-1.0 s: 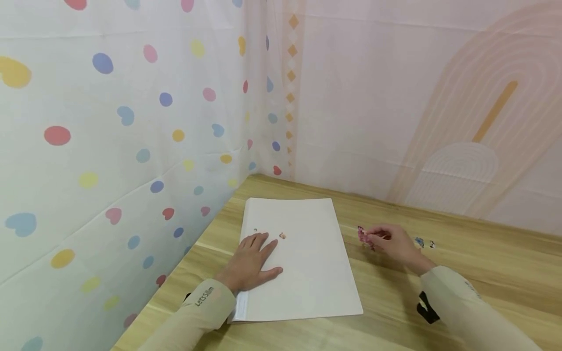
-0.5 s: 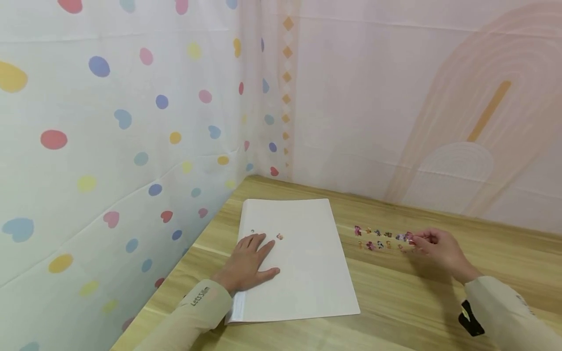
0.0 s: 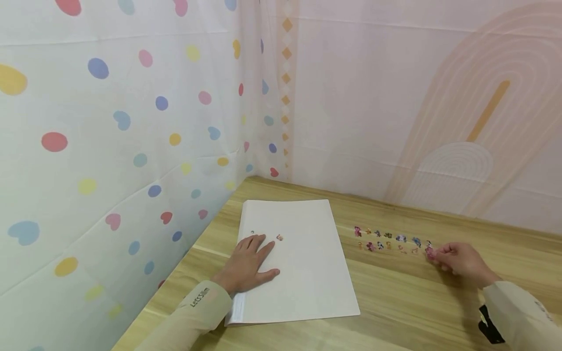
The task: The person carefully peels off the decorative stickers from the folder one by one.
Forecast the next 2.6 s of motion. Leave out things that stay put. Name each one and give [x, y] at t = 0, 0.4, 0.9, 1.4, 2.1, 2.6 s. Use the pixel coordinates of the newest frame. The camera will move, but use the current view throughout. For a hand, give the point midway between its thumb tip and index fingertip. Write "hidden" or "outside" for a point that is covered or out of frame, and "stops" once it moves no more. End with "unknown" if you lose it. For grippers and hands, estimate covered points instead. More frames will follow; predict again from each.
right hand: [419, 256] [416, 259] [417, 260] [414, 258] [379, 236] [298, 236]

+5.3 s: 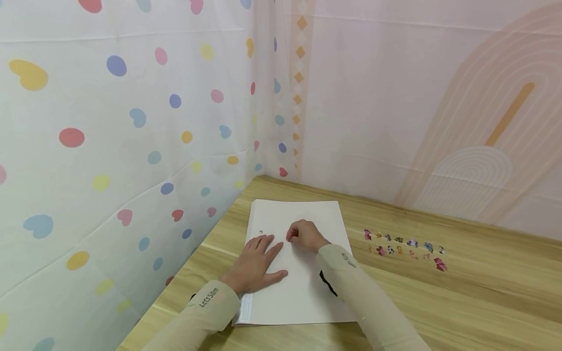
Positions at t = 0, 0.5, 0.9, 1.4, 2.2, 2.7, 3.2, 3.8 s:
small pale orange sticker: [289, 240] [289, 238] [294, 237] [321, 244] [408, 245] [450, 259] stops
right hand: [277, 239] [279, 236] [282, 234] [309, 240] [396, 242] [435, 256] [440, 262] [440, 263]

